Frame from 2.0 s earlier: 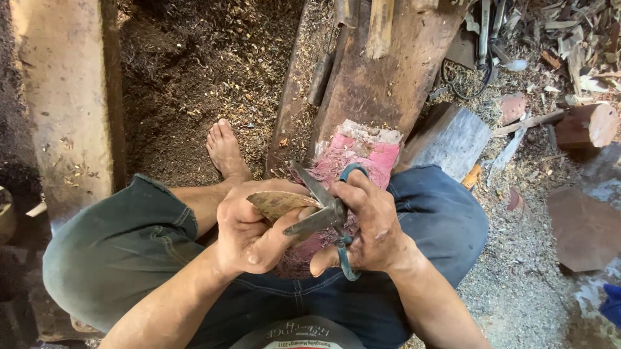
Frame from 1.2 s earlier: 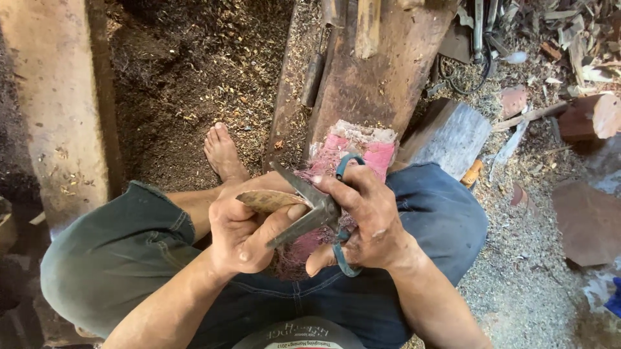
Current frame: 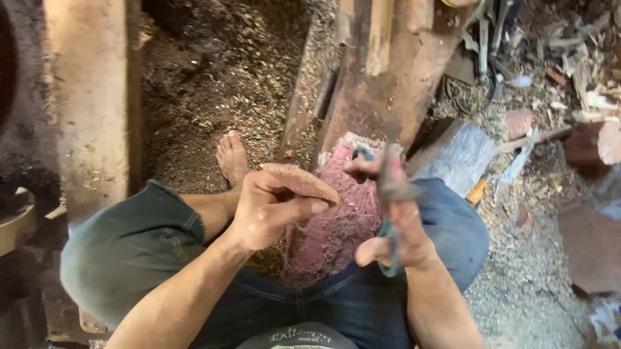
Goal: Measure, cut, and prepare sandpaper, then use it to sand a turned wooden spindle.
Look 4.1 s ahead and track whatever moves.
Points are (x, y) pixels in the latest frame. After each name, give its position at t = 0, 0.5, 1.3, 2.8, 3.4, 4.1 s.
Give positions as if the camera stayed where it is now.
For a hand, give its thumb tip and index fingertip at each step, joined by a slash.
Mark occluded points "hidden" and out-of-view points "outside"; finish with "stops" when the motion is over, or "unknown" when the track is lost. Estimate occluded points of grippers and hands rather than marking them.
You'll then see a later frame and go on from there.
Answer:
scissors with teal handles: (390, 194) (335, 205) (334, 207) (340, 215) stops
half-round sandpaper piece: (301, 181) (286, 180) (279, 184) (284, 199) (288, 207) (292, 208)
left hand: (318, 206)/(325, 191) (306, 200)/(308, 184) (296, 201)/(301, 188) (307, 215)/(313, 203) (313, 220)/(321, 213) (312, 222)/(322, 217)
right hand: (370, 258)/(374, 162) (317, 271)/(334, 181) (312, 262)/(337, 186) (319, 260)/(340, 188) (322, 268)/(332, 186) (322, 271)/(333, 190)

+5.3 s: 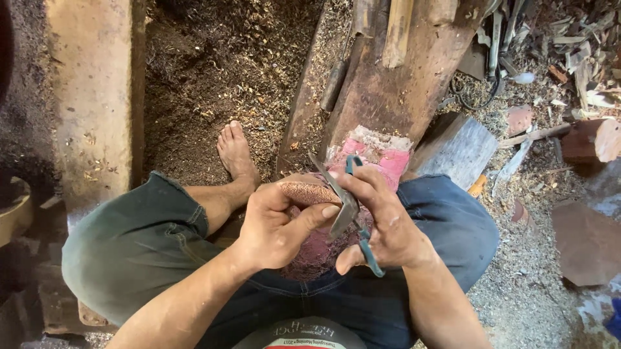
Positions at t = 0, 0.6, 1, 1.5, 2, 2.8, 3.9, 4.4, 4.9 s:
scissors with teal handles: (350, 208) (383, 142) hidden hidden hidden hidden hidden hidden (394, 106)
half-round sandpaper piece: (309, 193) (174, 176) (24, 259) outside outside outside outside hidden hidden
left hand: (328, 213)/(334, 205) (213, 179)/(202, 168) (25, 267)/(41, 266) outside (10, 249)/outside (7, 245)/outside (27, 240)/outside unknown
right hand: (341, 275)/(340, 176) (379, 160)/(395, 132) (379, 117)/(394, 85) (13, 239)/(2, 225) (8, 229)/(5, 222) (10, 232)/outside (268, 149)/(254, 119) (484, 234)/(494, 221) (441, 280)/(469, 268)

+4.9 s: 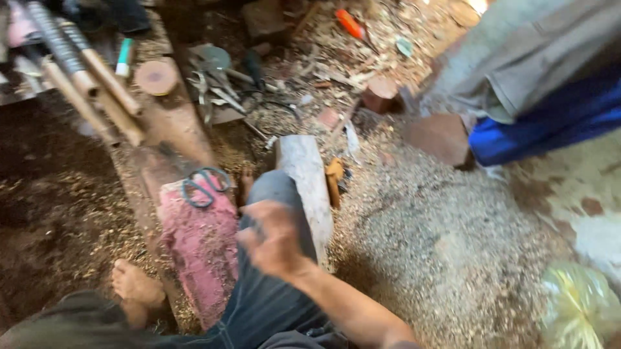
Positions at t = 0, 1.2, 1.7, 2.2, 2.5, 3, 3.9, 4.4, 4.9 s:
half-round sandpaper piece: hidden (219, 246) hidden hidden hidden hidden (146, 332) (157, 322) (164, 311)
left hand: (70, 313)/(67, 297) (95, 286)/(73, 272) outside outside outside outside outside outside outside
right hand: (244, 231)/(246, 209) (216, 229)/(211, 217) (138, 248)/(131, 240) (173, 247)/(173, 227) (193, 255)/(202, 218) (204, 242)/(199, 224) (153, 316)/(147, 308) (156, 305)/(149, 313) (163, 297)/(158, 291)

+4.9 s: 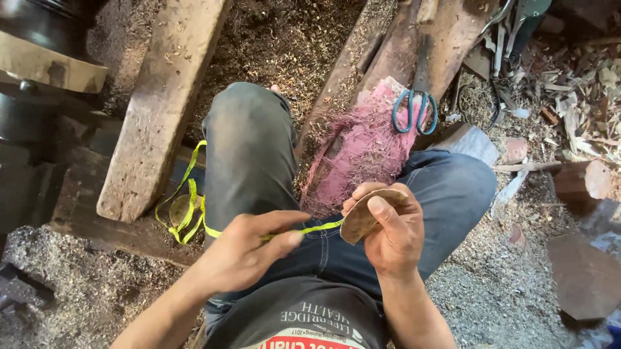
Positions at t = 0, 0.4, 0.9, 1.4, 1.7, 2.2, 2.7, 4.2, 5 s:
half-round sandpaper piece: (369, 213) (370, 208) (372, 189) (344, 198) (302, 224) (308, 228) (294, 234) (287, 236) (287, 238)
neon yellow measuring tape: (213, 231) (171, 201) (181, 207) (173, 198) (171, 205) (196, 200) (182, 199) (173, 197) (174, 198)
left hand: (299, 239)/(305, 221) (155, 215)/(159, 216) (205, 224)/(199, 227) (211, 232)/(210, 231) (256, 255)/(257, 249) (278, 250)/(285, 236) (272, 252)/(276, 236) (260, 243)/(247, 240) (260, 241)/(251, 236)
right hand: (379, 203)/(380, 195) (374, 193)/(364, 191) (378, 178)/(376, 172) (355, 194)/(357, 183) (317, 227)/(325, 201) (334, 238)/(328, 212) (319, 236)/(322, 217) stops

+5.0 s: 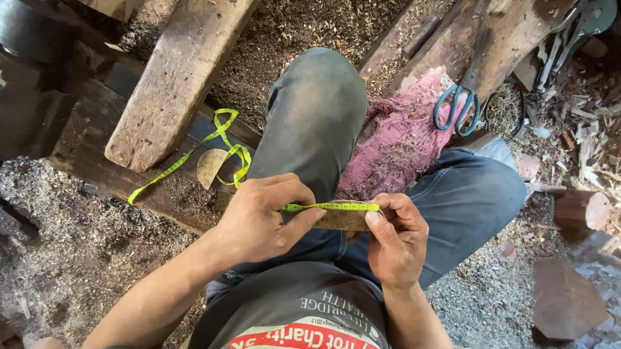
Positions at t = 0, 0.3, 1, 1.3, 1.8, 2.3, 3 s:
left hand: (317, 214)/(309, 207) (317, 216)/(315, 204) (319, 211)/(319, 205) (320, 213)/(320, 205) (320, 211)/(320, 204) (323, 210)/(324, 204) (320, 204)/(324, 199)

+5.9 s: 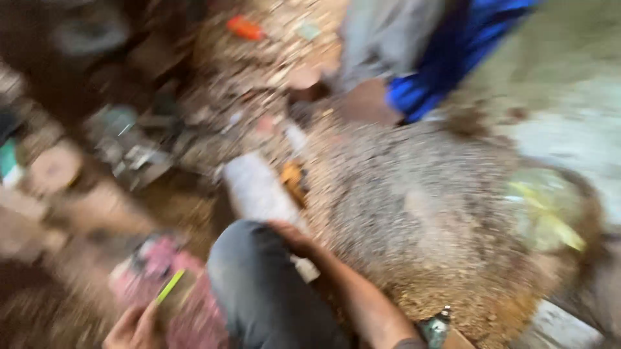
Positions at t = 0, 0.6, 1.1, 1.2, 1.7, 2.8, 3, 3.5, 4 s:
half-round sandpaper piece: (175, 294) (154, 327) outside outside outside outside outside outside (126, 274)
neon yellow measuring tape: (171, 286) outside outside outside outside (34, 348) outside outside (116, 269)
teal pencil: hidden hidden hidden hidden hidden outside outside outside (212, 201)
left hand: (148, 312)/(149, 305) (130, 346)/(138, 337) outside outside outside outside outside outside (91, 288)/(101, 283)
right hand: (272, 233)/(264, 220) (254, 209)/(247, 209) (233, 189)/(223, 190) (213, 192)/(207, 191) outside outside outside outside (210, 215)/(198, 191)

